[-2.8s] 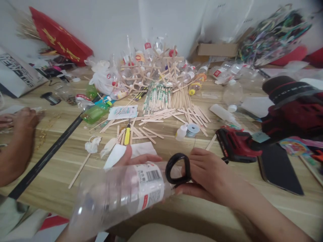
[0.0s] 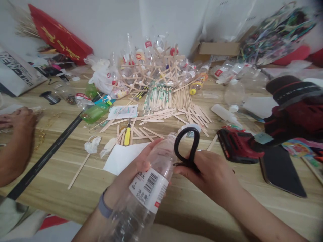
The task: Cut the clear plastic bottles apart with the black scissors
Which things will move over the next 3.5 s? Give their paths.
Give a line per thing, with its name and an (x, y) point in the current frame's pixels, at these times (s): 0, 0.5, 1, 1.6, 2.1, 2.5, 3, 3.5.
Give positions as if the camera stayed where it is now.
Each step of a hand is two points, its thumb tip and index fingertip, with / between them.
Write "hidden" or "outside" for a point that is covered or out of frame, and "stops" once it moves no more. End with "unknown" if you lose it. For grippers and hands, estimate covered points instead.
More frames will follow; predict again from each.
clear plastic bottle with white and red label: (145, 195) (148, 195) (150, 194) (152, 191) (155, 181) (158, 178) stops
left hand: (154, 163)/(164, 140) (157, 168)/(160, 138) (157, 170)/(167, 142) (160, 173)/(166, 142) (164, 177)/(157, 136) (167, 183)/(161, 139) (161, 183)/(158, 139) (167, 186)/(163, 141)
right hand: (177, 168)/(187, 167) (173, 165)/(191, 175) (178, 173)/(188, 173) (175, 170)/(188, 174) (173, 162)/(193, 175) (176, 171)/(188, 176) (179, 174)/(185, 170) (177, 173)/(190, 175)

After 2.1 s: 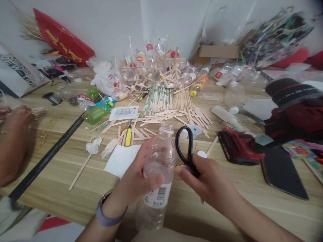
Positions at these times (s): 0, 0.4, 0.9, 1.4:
left hand: (165, 177)/(159, 137) (169, 184)/(163, 139) (162, 183)/(160, 140) (169, 186)/(164, 142)
right hand: (174, 162)/(194, 176) (178, 171)/(189, 177) (180, 174)/(186, 171) (178, 174)/(191, 176)

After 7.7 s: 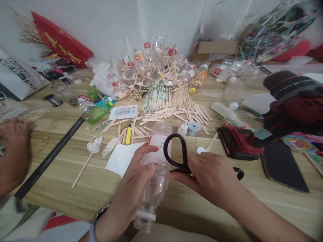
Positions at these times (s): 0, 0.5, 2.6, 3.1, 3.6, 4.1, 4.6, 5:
clear plastic bottle with white and red label: (155, 171) (155, 169) hidden hidden hidden (152, 157) (149, 154) (144, 150)
left hand: (156, 161)/(156, 149) (149, 165)/(150, 150) unknown
right hand: (172, 174)/(186, 170) (171, 174)/(183, 169) (172, 175)/(179, 168) (171, 172)/(181, 177) (170, 177)/(180, 179) (170, 180)/(176, 172) (168, 174)/(181, 180) (164, 168)/(181, 182)

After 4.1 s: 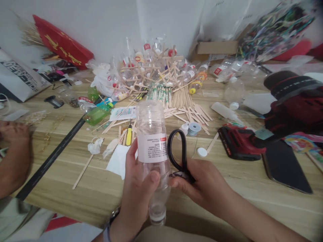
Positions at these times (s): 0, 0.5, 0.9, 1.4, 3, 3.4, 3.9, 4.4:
clear plastic bottle with white and red label: (153, 158) (150, 155) (145, 151) (148, 151) hidden (153, 149) (149, 145) (141, 157)
black scissors: (183, 168) (182, 168) (179, 166) (182, 165) (179, 163) (189, 181) (194, 189) (208, 162)
left hand: (159, 167)/(141, 140) (161, 174)/(132, 142) (174, 176)/(135, 149) (159, 166)/(130, 139) unknown
right hand: (171, 181)/(177, 173) (169, 176)/(182, 182) (165, 169)/(182, 184) (171, 174)/(179, 175) (163, 159)/(180, 172) (169, 158)/(182, 180) (170, 156)/(183, 180) (191, 139)/(199, 165)

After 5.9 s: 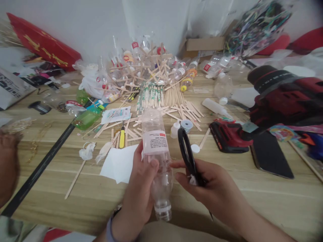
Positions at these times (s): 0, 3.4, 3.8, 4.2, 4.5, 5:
clear plastic bottle with white and red label: (157, 161) (153, 165) (140, 163) (147, 163) (152, 163) (157, 165)
black scissors: (192, 168) (226, 139) (193, 154) (190, 149) (209, 174) (207, 188)
left hand: (157, 155)/(148, 141) (139, 163)/(162, 158) (122, 162)/(153, 150) unknown
right hand: (175, 176)/(169, 171) (198, 148)/(203, 137) (202, 150)/(206, 147) (184, 156)/(196, 144) (200, 171)/(193, 157) (217, 183)/(194, 177)

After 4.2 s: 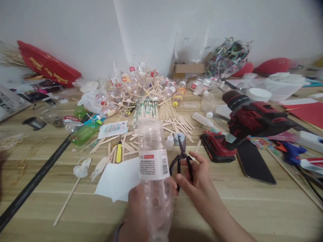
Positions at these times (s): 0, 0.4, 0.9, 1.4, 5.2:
clear plastic bottle with white and red label: (144, 175) (149, 175) (153, 177) (162, 179) hidden
black scissors: (183, 160) (200, 183) (199, 196) (202, 196) (193, 213)
right hand: (178, 167)/(188, 155) (193, 180)/(185, 167) (206, 190)/(187, 186) (212, 185)/(192, 190) (188, 232)/(190, 214)

